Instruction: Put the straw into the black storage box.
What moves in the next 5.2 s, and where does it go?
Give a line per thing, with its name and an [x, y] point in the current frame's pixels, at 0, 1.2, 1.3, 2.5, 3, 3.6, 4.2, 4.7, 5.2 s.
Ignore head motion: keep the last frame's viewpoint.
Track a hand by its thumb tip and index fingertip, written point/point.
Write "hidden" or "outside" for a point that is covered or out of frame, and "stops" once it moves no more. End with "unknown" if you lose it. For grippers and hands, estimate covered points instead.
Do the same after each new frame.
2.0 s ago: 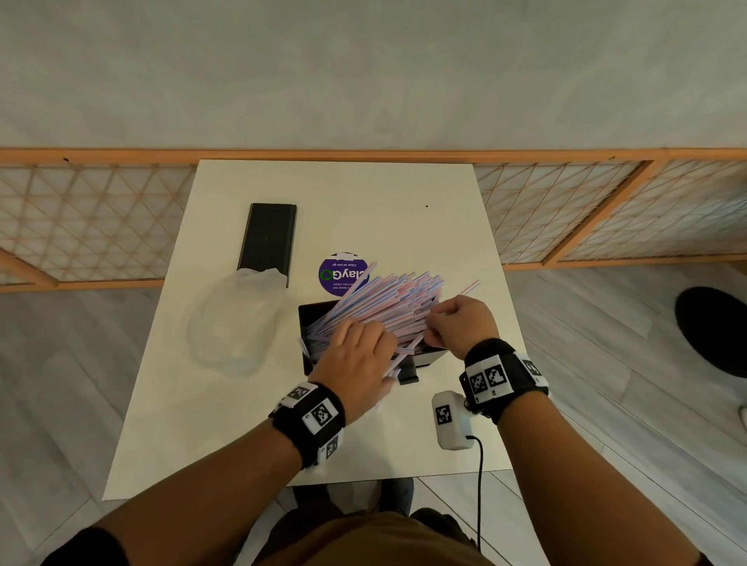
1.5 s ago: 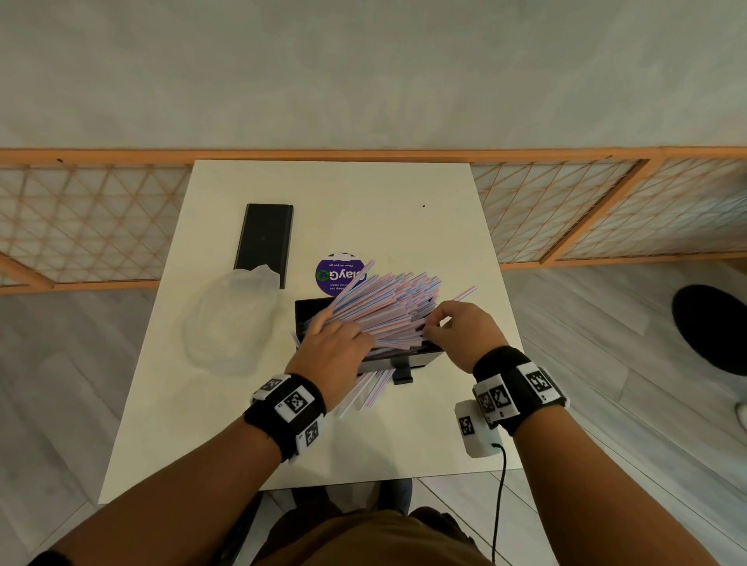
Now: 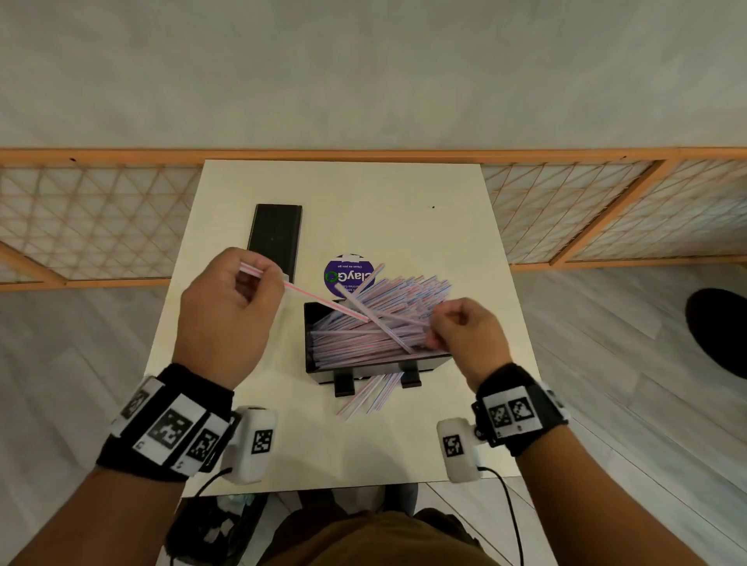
pink striped straw: [306, 293] [361, 406] hidden hidden hidden hidden hidden hidden hidden
left hand: [273, 268]/[274, 274] [342, 345]/[327, 330] [349, 369]/[332, 343] [349, 437]/[349, 421] [353, 340]/[352, 345] [365, 368]/[350, 371] [367, 361]/[350, 370] stops
right hand: [437, 320]/[437, 318] [397, 362]/[384, 360] [392, 363]/[376, 358] [359, 342]/[350, 331] [366, 318]/[364, 323] [388, 403]/[391, 406] [368, 377]/[369, 379] [366, 413]/[369, 417] [366, 402]/[363, 411]

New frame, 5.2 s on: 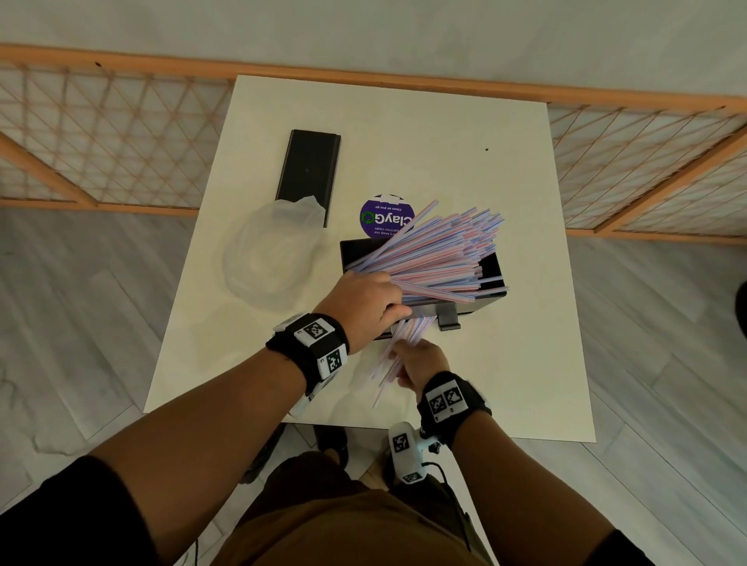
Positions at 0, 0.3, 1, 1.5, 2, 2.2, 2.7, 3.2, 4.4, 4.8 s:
large bunch of striped straws: [431, 256] [432, 255] [430, 255] [434, 256] [424, 269] [418, 269] [423, 255] [421, 265] [429, 258] [432, 257]
small bunch of striped straws: [400, 351] [400, 349] [380, 370] [386, 413] [388, 257] [395, 263] hidden hidden hidden hidden
pale striped straw: hidden hidden hidden hidden hidden hidden [359, 298] [382, 282] [399, 365] [389, 363]
left hand: [407, 306]/[385, 314] [406, 306]/[386, 312] [407, 306]/[386, 313] [409, 280]/[393, 292] [357, 226]/[360, 241] [324, 228]/[329, 241] [330, 263]/[330, 274] [332, 261]/[337, 273] [391, 317]/[397, 313] [411, 313]/[398, 267]
right hand: [397, 349]/[393, 358] [392, 334]/[389, 344] [382, 355]/[371, 368] [360, 374]/[363, 395] [431, 259]/[439, 265] [438, 245]/[431, 251] [408, 271]/[399, 254] [445, 256]/[451, 226] [423, 367]/[424, 360] [420, 359]/[415, 349]

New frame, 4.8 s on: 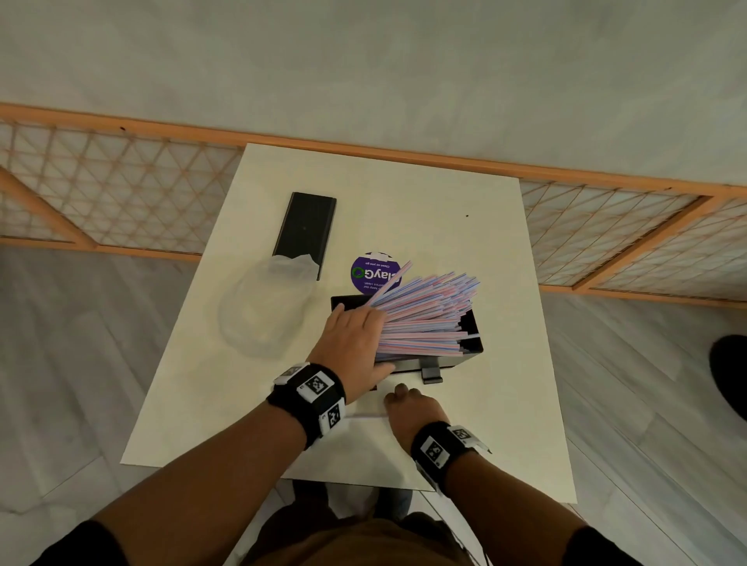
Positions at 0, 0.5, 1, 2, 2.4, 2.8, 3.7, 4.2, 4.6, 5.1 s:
pale striped straw: [373, 415] [416, 336] hidden hidden hidden hidden hidden hidden hidden hidden
left hand: [394, 367]/[384, 322] [379, 365]/[375, 345] [391, 361]/[384, 314] [388, 369]/[369, 338] [386, 367]/[371, 344] [390, 365]/[365, 342] [374, 332]/[369, 325] [375, 350]/[375, 314] [392, 358]/[373, 298] [396, 349]/[377, 316]
right hand: [403, 412]/[399, 402] [455, 353]/[459, 357] [394, 328]/[397, 336] [368, 346]/[370, 334] [374, 333]/[374, 328] [378, 339]/[383, 335] [397, 334]/[386, 324] [374, 347]/[383, 335] [380, 349]/[379, 330] [411, 297]/[401, 279]

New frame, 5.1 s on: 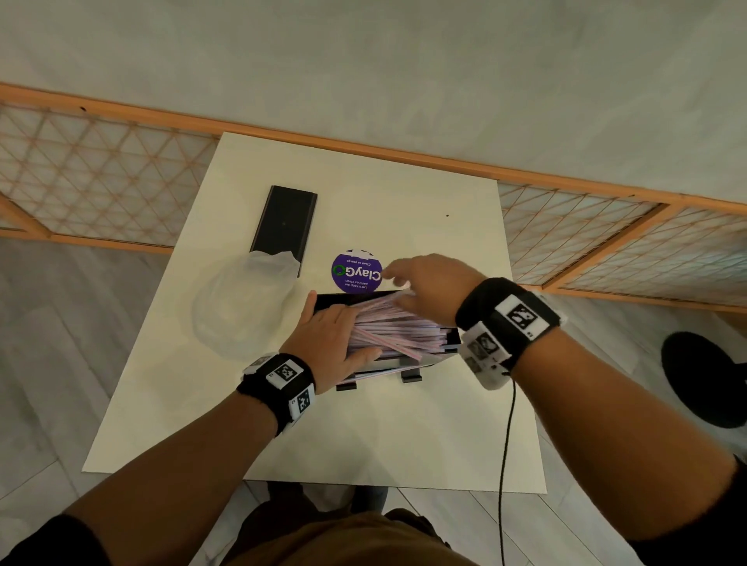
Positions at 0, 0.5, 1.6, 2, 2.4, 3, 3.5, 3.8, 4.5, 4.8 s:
left hand: [378, 348]/[360, 315] [387, 342]/[372, 307] [381, 349]/[370, 323] [386, 356]/[373, 341] [380, 367]/[374, 340] [382, 359]/[371, 340] [383, 351]/[363, 346] [384, 349]/[370, 342] [384, 353]/[371, 334] [383, 353]/[370, 341]
right hand: [395, 296]/[385, 278] [440, 355]/[448, 336] [423, 344]/[425, 352] [416, 344]/[420, 342] [383, 356]/[392, 346] [390, 382]/[394, 345] [400, 361]/[397, 334] [395, 369]/[390, 337] [416, 373]/[414, 377] [396, 385]/[395, 391]

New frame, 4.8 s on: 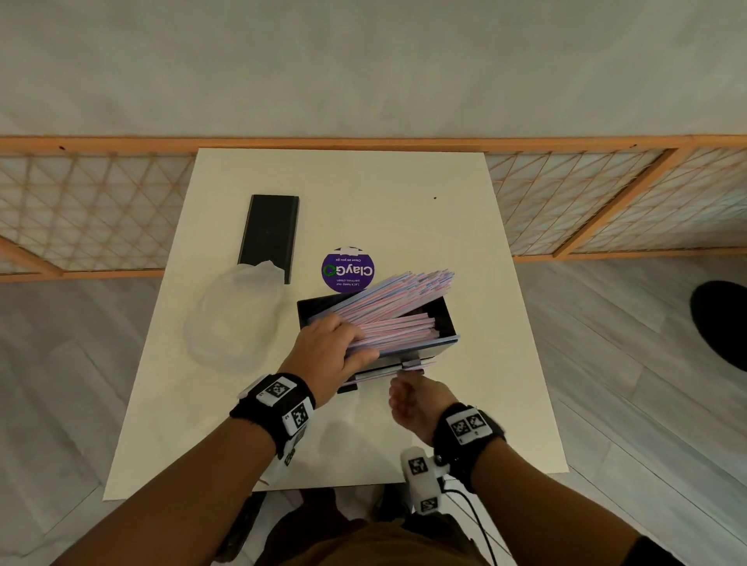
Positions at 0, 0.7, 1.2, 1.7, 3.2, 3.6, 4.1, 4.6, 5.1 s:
pink striped straw: [391, 372] [392, 371] [440, 295] hidden hidden hidden hidden hidden hidden
left hand: [373, 352]/[361, 340] [374, 351]/[359, 349] [375, 352]/[360, 325] [370, 357]/[354, 329] [359, 373]/[351, 348] [363, 375]/[355, 365] [348, 342]/[325, 340] [342, 351]/[342, 338] [343, 356]/[345, 357]
right hand: [395, 381]/[395, 387] [397, 371]/[394, 379] [469, 322]/[468, 322] [360, 333]/[362, 339] [400, 328]/[390, 324] [382, 339]/[376, 335] [412, 330]/[400, 323] [417, 334]/[406, 325] [464, 307]/[458, 288]

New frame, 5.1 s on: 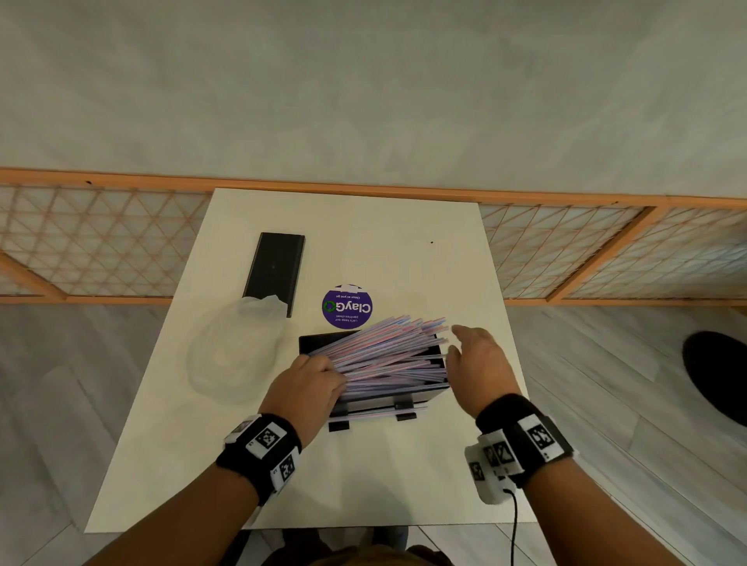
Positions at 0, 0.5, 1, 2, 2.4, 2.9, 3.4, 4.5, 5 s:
left hand: [339, 391]/[341, 391] [348, 386]/[340, 375] [370, 401]/[363, 375] [367, 400]/[362, 373] [356, 391]/[360, 379] [332, 387]/[340, 372] [358, 392]/[353, 379] [363, 392]/[352, 384] [362, 391]/[352, 390]
right hand: [455, 347]/[450, 328] [438, 367]/[429, 350] [394, 388]/[391, 383] [376, 403]/[375, 366] [374, 414]/[375, 372] [374, 421]/[370, 381] [363, 416]/[359, 389] [365, 410]/[366, 380] [361, 415]/[367, 373]

